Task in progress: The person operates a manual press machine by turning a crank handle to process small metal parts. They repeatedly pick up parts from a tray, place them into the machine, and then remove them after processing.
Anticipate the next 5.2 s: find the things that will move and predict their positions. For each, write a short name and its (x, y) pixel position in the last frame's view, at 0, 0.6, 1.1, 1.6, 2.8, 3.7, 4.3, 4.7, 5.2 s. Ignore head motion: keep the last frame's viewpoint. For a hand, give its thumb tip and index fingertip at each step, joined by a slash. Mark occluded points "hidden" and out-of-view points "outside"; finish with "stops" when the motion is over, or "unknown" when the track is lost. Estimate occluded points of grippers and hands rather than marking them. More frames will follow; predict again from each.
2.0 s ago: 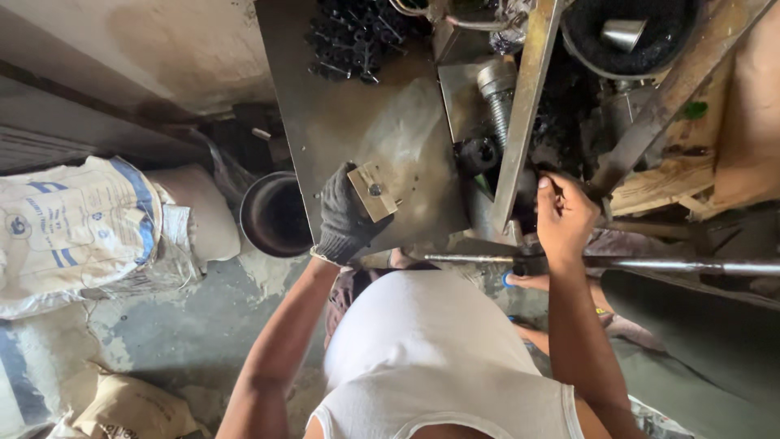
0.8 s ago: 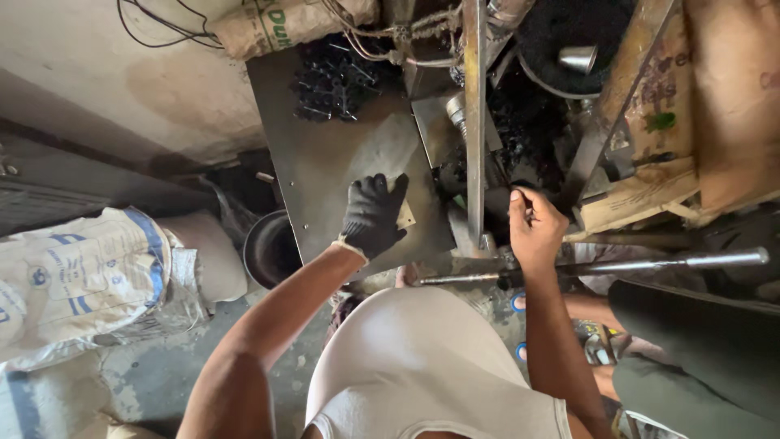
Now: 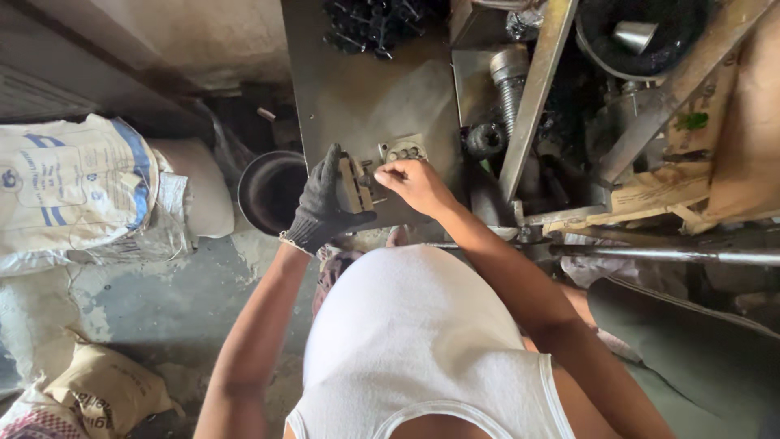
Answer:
metal mold block with guide pins: (353, 185) (360, 184) (362, 189) (361, 190) (367, 183) (453, 71) (471, 52) (471, 38) (489, 54)
square metal mold plate with round cavities: (403, 152) (403, 152) (403, 152) (403, 152) (386, 184) (463, 78) (485, 55) (488, 49) hidden
black molded plastic ring cluster: (403, 155) (404, 159) (405, 169) (400, 14) hidden hidden hidden hidden hidden
left hand: (372, 218)/(334, 148) (371, 220)/(337, 155) (370, 220)/(342, 160) (371, 224)/(339, 160) (371, 221)/(356, 162) (462, 96)/(440, 70) (468, 72)/(457, 51) (492, 62)/(477, 61) (470, 92)/(463, 71)
right hand: (379, 177)/(379, 173) (402, 176)/(397, 172) (425, 176)/(419, 173) (424, 60)/(424, 54) (382, 215)/(385, 148) (554, 177)/(566, 165) (551, 176)/(556, 172) (556, 175)/(558, 177) (578, 192)/(579, 180)

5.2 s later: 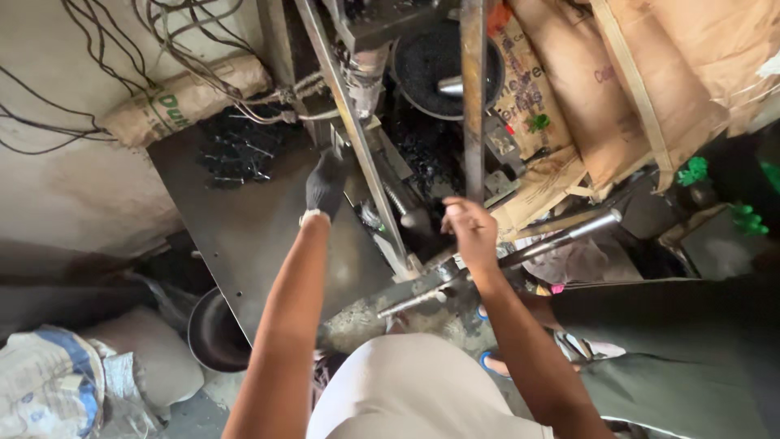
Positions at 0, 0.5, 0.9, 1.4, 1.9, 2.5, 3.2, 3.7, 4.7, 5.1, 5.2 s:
long steel crank handle: (469, 272) (468, 277) (454, 278) (467, 267) (466, 275) (454, 282) (430, 290) (429, 292) (440, 293) stops
switch lever with red band: hidden (510, 123) (510, 123) (510, 123) (510, 123) (510, 123) (510, 123) (481, 131) stops
left hand: (347, 167)/(336, 153) (303, 314)/(295, 298) (309, 317)/(306, 303) (397, 326)/(389, 296) (402, 333)/(388, 331) (377, 359)/(362, 360) (380, 340)/(376, 342) (381, 347)/(377, 346) (403, 344)/(393, 350) stops
right hand: (454, 211)/(451, 202) (509, 273)/(518, 252) (417, 318)/(402, 308) (614, 183)/(623, 188) (584, 182)/(590, 173) (542, 185)/(529, 186) (540, 155)/(540, 148) (481, 132)/(479, 122) stops

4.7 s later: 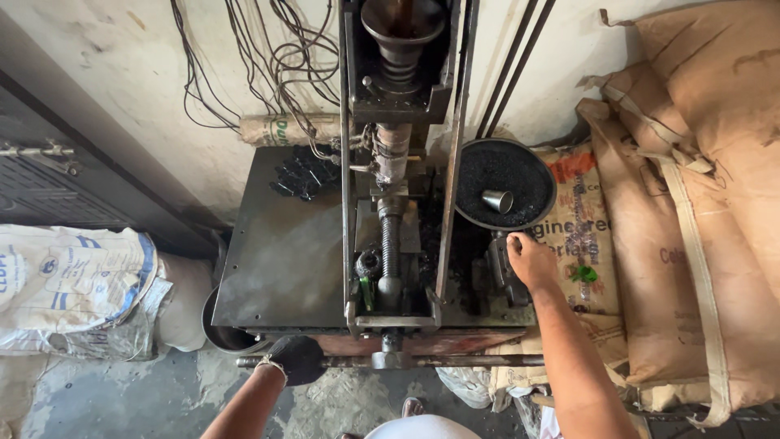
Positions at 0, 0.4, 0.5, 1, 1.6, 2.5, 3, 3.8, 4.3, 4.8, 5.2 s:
long steel crank handle: (390, 360) (392, 361) (393, 361) (391, 362) (396, 361) (397, 363) (399, 347) (403, 335) (406, 354) (409, 368) (412, 358)
switch lever with red band: (516, 243) (516, 245) (516, 245) (517, 242) (518, 243) (525, 237) (528, 249) (532, 251) (532, 251) (532, 251) hidden
left hand: (320, 366)/(311, 366) (321, 366)/(312, 364) (321, 366)/(309, 364) (321, 362)/(308, 365) (324, 360)/(310, 362) (322, 359)/(311, 362) (327, 351)/(320, 350) (315, 350)/(304, 340) (294, 345)/(288, 343) stops
right hand: (509, 240)/(512, 237) (509, 241)/(512, 238) (508, 241)/(512, 237) (511, 239)/(514, 234) (513, 240)/(515, 234) (532, 234)/(529, 227) (528, 251)/(534, 252) (543, 282)/(547, 276) (525, 241)/(519, 234) (429, 171)/(427, 163) (514, 165)/(515, 156)

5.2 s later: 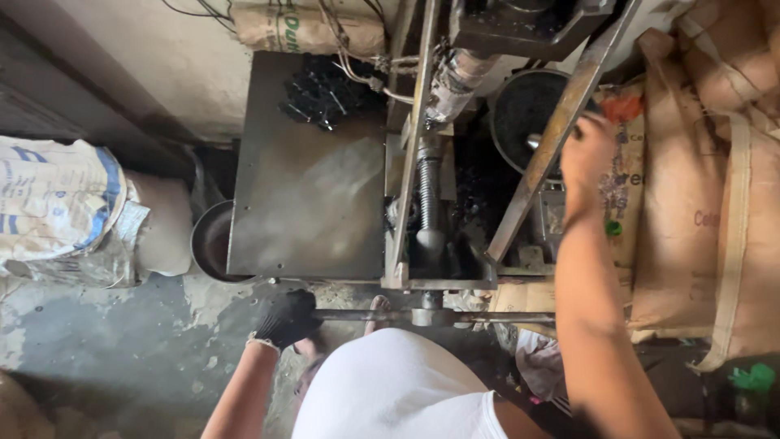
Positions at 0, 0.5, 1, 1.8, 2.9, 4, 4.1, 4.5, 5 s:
metal mold block with guide pins: (434, 129) (434, 129) (434, 129) (434, 129) (434, 129) (318, 188) (313, 196) (301, 192) (330, 196)
square metal mold plate with round cavities: hidden hidden hidden hidden hidden (322, 197) (318, 207) (303, 201) (331, 203)
long steel crank handle: (431, 317) (437, 310) (449, 311) (432, 313) (440, 304) stops
left hand: (318, 320)/(308, 312) (326, 312)/(309, 313) (357, 303)/(353, 296) (302, 265)/(309, 256) (398, 160)/(389, 136) (306, 214)/(288, 174) (303, 227)/(284, 185) (314, 211)/(299, 174) (339, 225)/(344, 162)
right hand: (579, 123)/(585, 112) (625, 285)/(609, 293) (703, 328)/(652, 332) (442, 292)/(440, 281) (476, 120)/(480, 122) (432, 235)/(436, 227) (437, 232)/(442, 227) (433, 224)/(437, 222) (433, 222)/(438, 221)

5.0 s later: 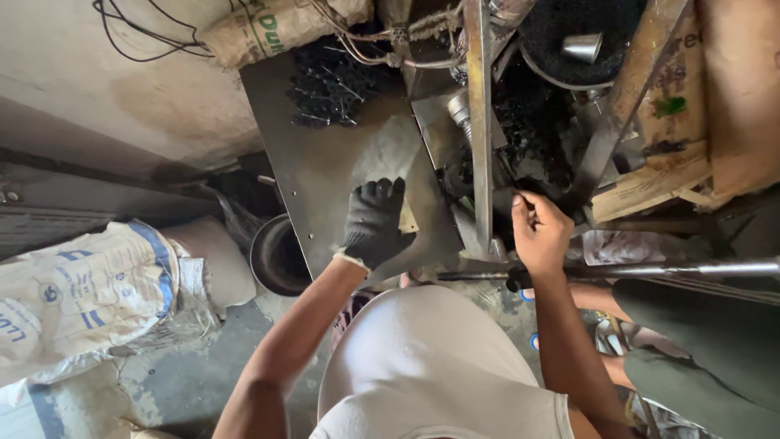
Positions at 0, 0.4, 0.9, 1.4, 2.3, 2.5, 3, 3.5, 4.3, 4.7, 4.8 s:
metal mold block with guide pins: (397, 211) (400, 209) (347, 238) (347, 239) (359, 241) (356, 238) (357, 240) (352, 233) (369, 194) (411, 124) (419, 116)
square metal mold plate with round cavities: (408, 222) (409, 220) (376, 221) (376, 221) (376, 221) (376, 221) (379, 230) (368, 250) (376, 204) (421, 126) (430, 114)
black molded plastic ring cluster: hidden hidden (379, 214) (379, 214) (351, 104) (370, 84) stops
left hand: (418, 235)/(399, 172) (409, 237)/(403, 176) (370, 258)/(324, 209) (363, 271)/(326, 212) (368, 278)/(319, 223) (366, 276)/(318, 223) (366, 275)/(326, 227) (359, 267)/(332, 212) (387, 209)/(358, 188) (422, 137)/(399, 127) (430, 134)/(405, 116)
right hand: (517, 198)/(520, 194) (518, 198)/(521, 194) (455, 233)/(455, 226) (357, 230)/(362, 226) (398, 124)/(394, 114) (383, 121)/(383, 108) (422, 217)/(378, 192) (388, 261)/(360, 205) (529, 230)/(531, 213) (526, 205)/(528, 198) (526, 206)/(529, 198)

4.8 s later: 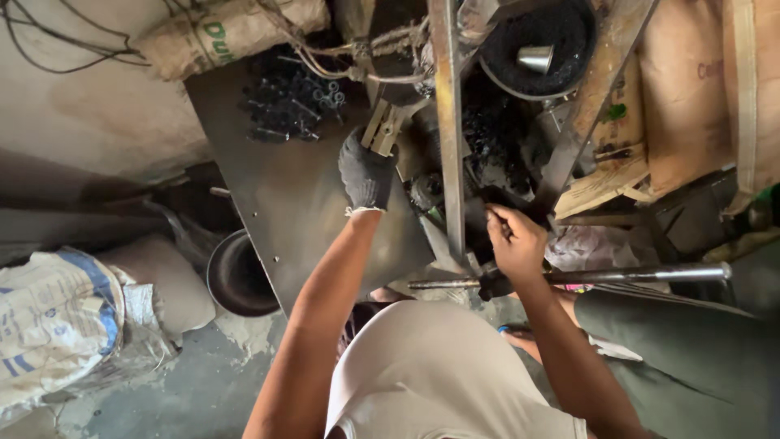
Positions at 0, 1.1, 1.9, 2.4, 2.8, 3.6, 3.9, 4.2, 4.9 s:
metal mold block with guide pins: (380, 127) (386, 100) (401, 98) stops
square metal mold plate with round cavities: (391, 130) (408, 95) hidden hidden hidden hidden hidden hidden hidden
long steel crank handle: (522, 279) (522, 279) (536, 286) (495, 272) (515, 275) stops
left hand: (393, 146)/(366, 128) (410, 115)/(397, 115) (348, 263)/(347, 249) (329, 300)/(327, 281) (348, 279)/(343, 265) (406, 227)/(410, 222) (390, 217)/(395, 213) (378, 134)/(377, 134) (392, 135)/(386, 144)
right hand: (490, 213)/(492, 205) (485, 215)/(489, 207) (585, 304)/(594, 282) (438, 298)/(430, 292) (607, 283)/(586, 288) (697, 203)/(703, 194) (690, 201)/(697, 195) (697, 199)/(701, 194) (703, 207)/(708, 201)

